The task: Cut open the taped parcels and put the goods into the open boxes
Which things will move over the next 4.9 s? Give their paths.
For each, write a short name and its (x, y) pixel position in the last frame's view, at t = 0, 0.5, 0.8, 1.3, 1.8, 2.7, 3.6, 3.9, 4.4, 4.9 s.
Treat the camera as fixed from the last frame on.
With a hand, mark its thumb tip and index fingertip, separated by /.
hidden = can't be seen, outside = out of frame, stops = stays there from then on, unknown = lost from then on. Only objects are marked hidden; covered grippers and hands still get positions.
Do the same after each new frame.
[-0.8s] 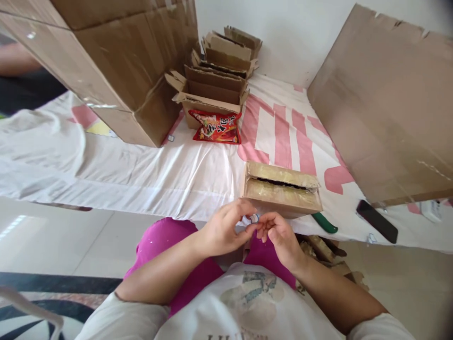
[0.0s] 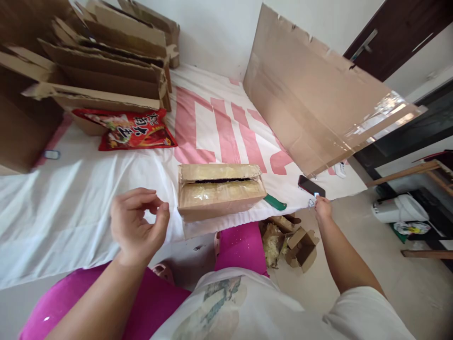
small taped cardboard parcel: (220, 190) (220, 190) (220, 190) (220, 190) (222, 189) (230, 195) (230, 190) (224, 187) (226, 187) (223, 182)
small white and blue packet: (316, 196) (310, 205) (311, 204) (307, 206) (307, 206) hidden hidden hidden hidden hidden
left hand: (169, 204)/(155, 198) (175, 201)/(170, 196) (173, 201)/(169, 196) (186, 208)/(177, 189) (187, 212)/(179, 191) (196, 218)/(198, 203) (194, 223)/(195, 219) (194, 218)/(198, 212) (190, 216)/(201, 206) (189, 213)/(196, 205)
right hand: (316, 190)/(314, 193) (309, 201)/(308, 204) (314, 198)/(312, 201) (270, 191)/(266, 188) (228, 205)/(231, 183) (240, 195)/(255, 189) (259, 167)/(264, 154) (240, 192)/(235, 184) (226, 190)/(221, 160) (208, 197)/(183, 179)

